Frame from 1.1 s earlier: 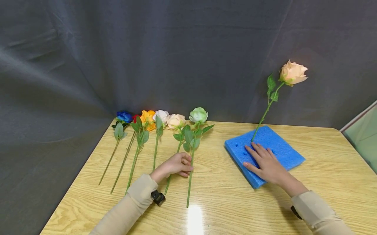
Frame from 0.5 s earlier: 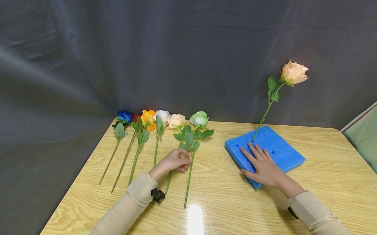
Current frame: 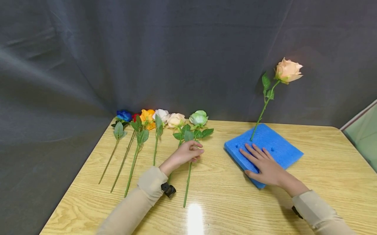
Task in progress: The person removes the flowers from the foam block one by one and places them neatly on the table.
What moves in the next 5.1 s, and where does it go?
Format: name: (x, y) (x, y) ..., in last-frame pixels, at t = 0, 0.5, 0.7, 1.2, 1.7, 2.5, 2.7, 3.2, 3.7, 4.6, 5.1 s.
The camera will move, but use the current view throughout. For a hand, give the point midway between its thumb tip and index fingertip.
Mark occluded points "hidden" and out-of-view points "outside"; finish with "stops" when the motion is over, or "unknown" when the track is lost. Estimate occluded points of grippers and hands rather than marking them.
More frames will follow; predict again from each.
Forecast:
peach rose with curved stem: (269, 97) (262, 98) (261, 98) (261, 98) (260, 99) (258, 100) (258, 100) (258, 100) (258, 100) (237, 103) (234, 104)
left hand: (207, 149) (218, 145) (220, 144) (228, 139) (238, 136) (247, 133) (249, 134) (252, 134) (253, 132) (251, 133) (251, 136)
right hand: (245, 160) (249, 164) (250, 165) (250, 165) (252, 166) (258, 167) (261, 164) (263, 163) (263, 163) (263, 162) (269, 162)

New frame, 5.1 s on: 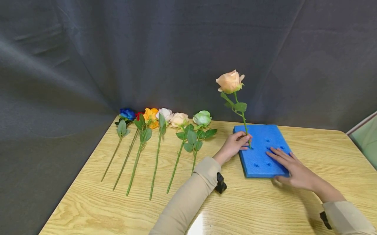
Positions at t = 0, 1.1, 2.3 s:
peach rose with curved stem: (239, 105) (230, 102) (222, 135)
left hand: (255, 138) (248, 133) (229, 165)

